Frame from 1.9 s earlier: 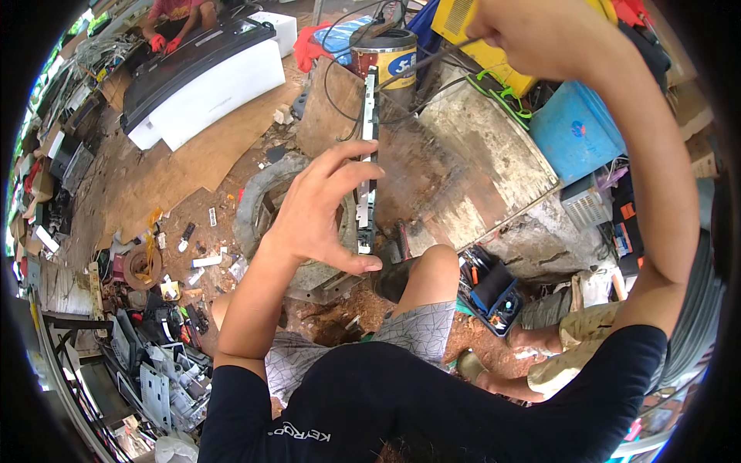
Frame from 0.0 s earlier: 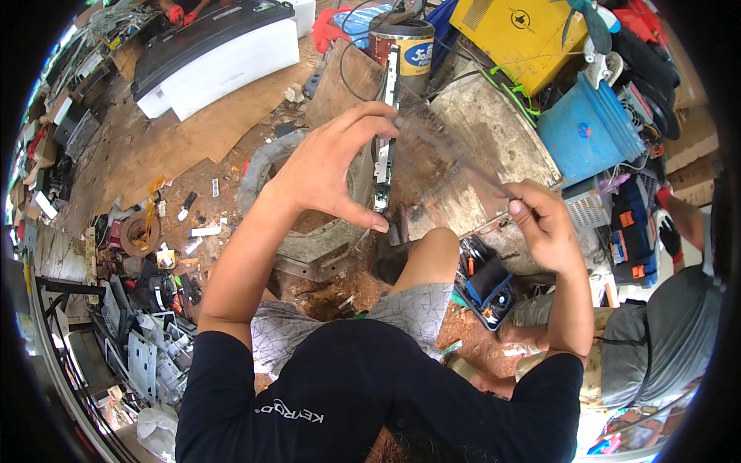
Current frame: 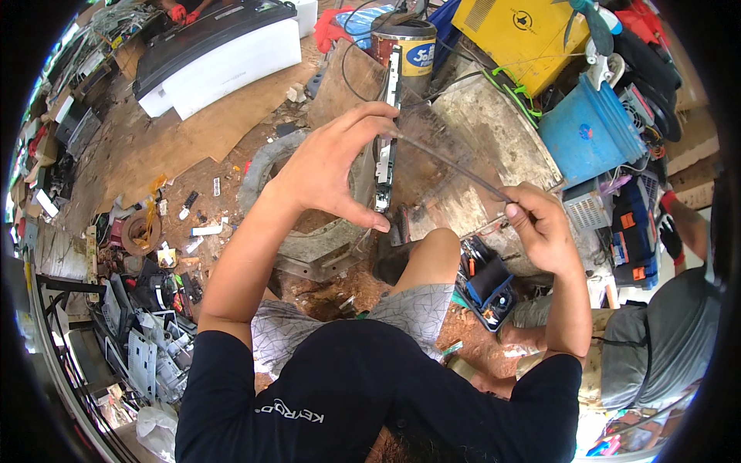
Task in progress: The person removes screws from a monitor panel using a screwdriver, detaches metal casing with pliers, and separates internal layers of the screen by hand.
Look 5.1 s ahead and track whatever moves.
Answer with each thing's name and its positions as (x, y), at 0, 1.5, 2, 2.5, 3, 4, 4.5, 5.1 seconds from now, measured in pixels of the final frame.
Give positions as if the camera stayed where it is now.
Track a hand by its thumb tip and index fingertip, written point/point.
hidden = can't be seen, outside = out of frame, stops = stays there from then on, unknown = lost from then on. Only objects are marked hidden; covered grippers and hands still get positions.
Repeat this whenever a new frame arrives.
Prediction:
flat monitor panel with white face: (389, 137) (395, 135) (405, 135) (381, 131) (387, 129) (387, 132) (383, 131) (393, 128)
long yellow-handled screwdriver: (475, 177) (506, 169) (449, 90) (503, 118) (486, 125) (474, 164) (472, 162) (495, 155)
left hand: (381, 221)/(393, 132) (397, 221)/(402, 134) (399, 224)/(413, 139) (374, 222)/(387, 139) (382, 228)/(387, 145) (401, 217)/(365, 142) (396, 214)/(372, 158) (405, 218)/(376, 152)
right hand: (510, 206)/(504, 195) (577, 182)/(556, 154) (559, 50)/(522, 35) (560, 137)/(549, 121) (542, 140)/(530, 127) (523, 183)/(510, 165) (516, 188)/(498, 164) (547, 172)/(530, 151)

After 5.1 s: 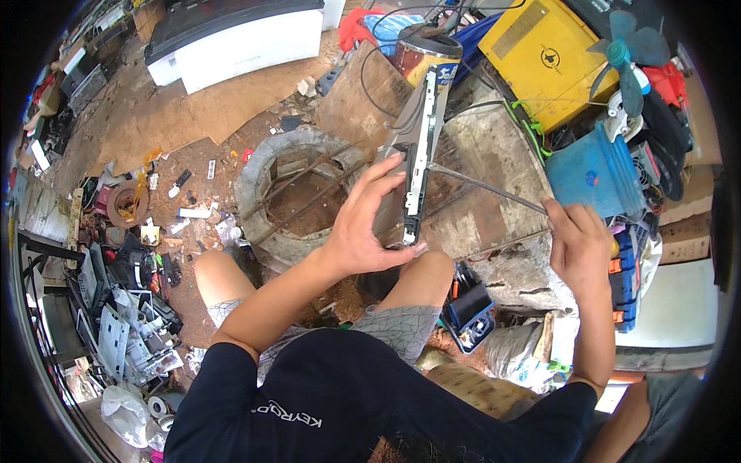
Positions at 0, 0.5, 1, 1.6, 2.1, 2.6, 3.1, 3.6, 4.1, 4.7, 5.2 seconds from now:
long yellow-handled screwdriver: (515, 198) (506, 214) (505, 202) (503, 126) (428, 96) (412, 98) (510, 103) (474, 158) (488, 115) (467, 93) (485, 212)
left hand: (416, 245)/(401, 175) (411, 247)/(390, 171) (421, 261)/(402, 178) (423, 275)/(407, 180) (413, 259)/(395, 168) (403, 253)/(410, 180) (404, 254)/(414, 183) (404, 254)/(411, 179) (402, 257)/(408, 179) (400, 259)/(406, 181) (402, 265)/(415, 180)
right hand: (560, 223)/(550, 201) (549, 238)/(543, 216) (556, 227)/(545, 203) (590, 93)/(548, 69) (618, 180)/(600, 156) (610, 183)/(598, 161) (611, 112)/(600, 91) (423, 182)/(418, 185) (446, 110)/(449, 120) (426, 95)/(427, 98) (407, 257)/(415, 231)

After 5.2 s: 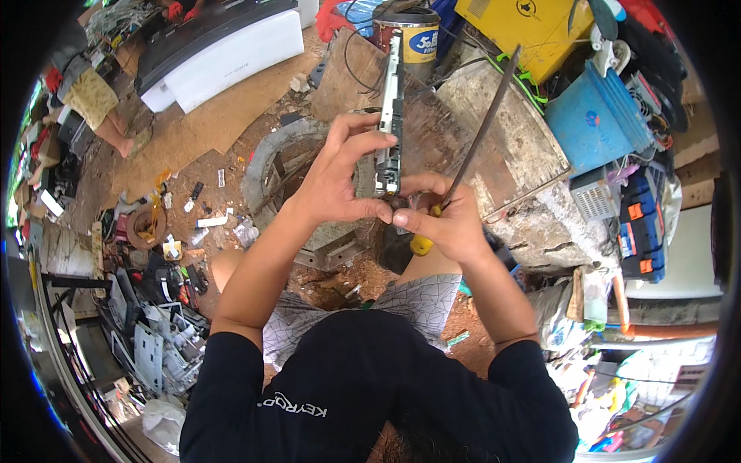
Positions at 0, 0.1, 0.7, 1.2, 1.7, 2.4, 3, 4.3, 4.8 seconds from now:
flat monitor panel with white face: (391, 116) (394, 117) (390, 113) (405, 119) (402, 117) (395, 116) (399, 137) (404, 141) (405, 105)
long yellow-handled screwdriver: (469, 156) (479, 161) (498, 183) (512, 167) (509, 173) (516, 194) (534, 121) (518, 88) (488, 114)
thin black plastic bezel frame: hidden hidden hidden (412, 224) (421, 226) (430, 217) (442, 174) (416, 154) (398, 127)
grey-white diffuser sheet: hidden hidden hidden hidden hidden hidden hidden (372, 202) (367, 280)
shiny translucent film sheet: hidden hidden hidden hidden hidden hidden hidden (333, 241) (402, 210)
left hand: (392, 222)/(388, 136) (394, 224)/(392, 135) (390, 227)/(394, 135) (404, 205)/(410, 139) (402, 200)/(406, 140) (404, 203)/(405, 137) (442, 154)/(431, 79) (416, 112)/(413, 93) (405, 56)/(396, 42)
right hand: (396, 213)/(402, 188) (394, 218)/(400, 193) (392, 197)/(404, 189) (410, 195)/(427, 189) (410, 194)/(427, 185) (418, 189)/(432, 178) (455, 136)/(460, 128) (460, 86)/(495, 79) (451, 31)/(489, 7)

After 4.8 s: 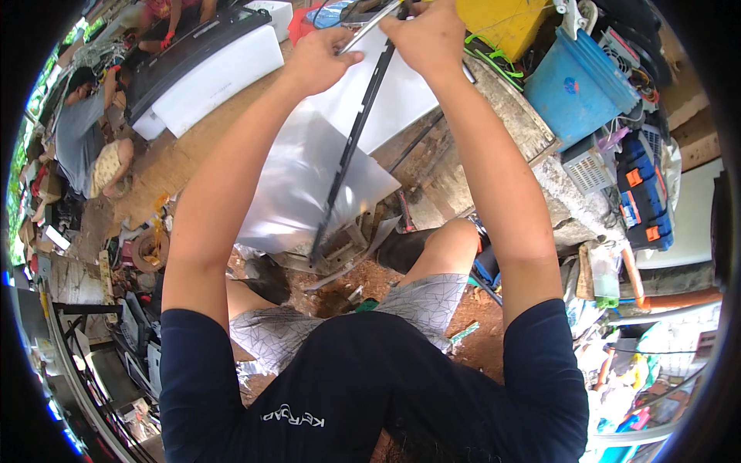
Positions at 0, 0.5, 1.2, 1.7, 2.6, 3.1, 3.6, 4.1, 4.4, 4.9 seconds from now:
flat monitor panel with white face: (365, 98) (283, 132) (301, 136) (312, 142) (281, 143) (274, 148) (277, 143) (266, 142) (279, 150) (292, 154)
long yellow-handled screwdriver: (447, 92) (424, 123) (448, 130) (273, 200) (664, 150) (478, 250) (476, 126) (489, 139) (419, 157) (388, 166)
thin black plastic bezel frame: (361, 122) (240, 162) (297, 161) (312, 174) (537, 224) (399, 259) (332, 280) (361, 294) (377, 298) (368, 288)
shiny translucent film sheet: (303, 185) (244, 265) stops
left hand: (360, 52)/(351, 41) (274, 73)/(273, 65) (231, 106)/(232, 105) (282, 112)/(278, 103) (229, 109)/(224, 104) (236, 107)/(219, 102) (248, 118)/(222, 106) (227, 136)/(204, 128) (238, 136)/(212, 127) (263, 141)/(222, 122)
right hand: (394, 18)/outside (372, 73)/(389, 52) (429, 130)/(441, 124) (256, 243)/(269, 218) (652, 148)/(639, 142) (461, 221)/(453, 231) (458, 109)/(453, 119) (477, 108)/(469, 110) (408, 112)/(404, 113) (369, 125)/(378, 137)

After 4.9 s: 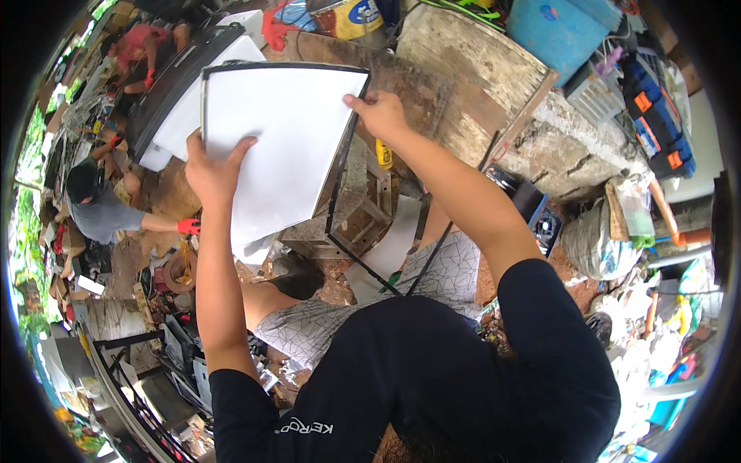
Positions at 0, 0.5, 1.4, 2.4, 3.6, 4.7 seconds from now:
flat monitor panel with white face: (284, 145) (294, 148) (266, 145) (273, 142) (292, 174) (292, 174)
long yellow-handled screwdriver: (382, 133) (423, 114) (336, 50) (425, 139) (391, 164) (389, 138)
thin black plastic bezel frame: (388, 260) (404, 207) (478, 148) (541, 143) (481, 76) hidden
left hand: (248, 138)/(206, 132) (283, 133)/(237, 118) (234, 173)/(205, 179) (206, 83)/(206, 92) (405, 259)/(399, 251) outside
right hand: (352, 98)/(366, 108) (409, 104)/(408, 116) (345, 58)/(332, 41) (426, 136)/(391, 125) (403, 167)/(404, 165) (398, 138)/(406, 137)

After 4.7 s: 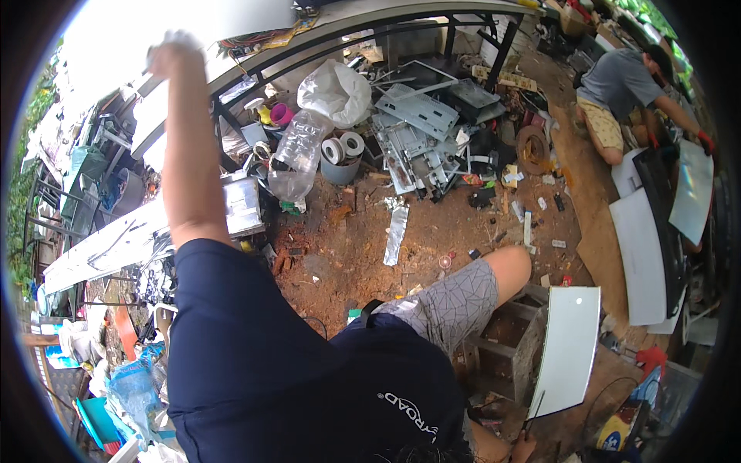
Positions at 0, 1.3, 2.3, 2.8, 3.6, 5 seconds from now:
long yellow-handled screwdriver: (530, 422) (522, 419) (617, 420) (698, 335) (621, 420) (513, 427)
thin black plastic bezel frame: hidden outside outside (657, 363) (575, 236) hidden
left hand: (185, 61)/(179, 56) (518, 396)/(553, 385) (524, 395)/(555, 381) (585, 412)/(617, 383) (550, 162)/(553, 171) unknown
right hand: (525, 429)/(521, 435) (514, 425)/(508, 428) (607, 427)/(596, 433) unknown

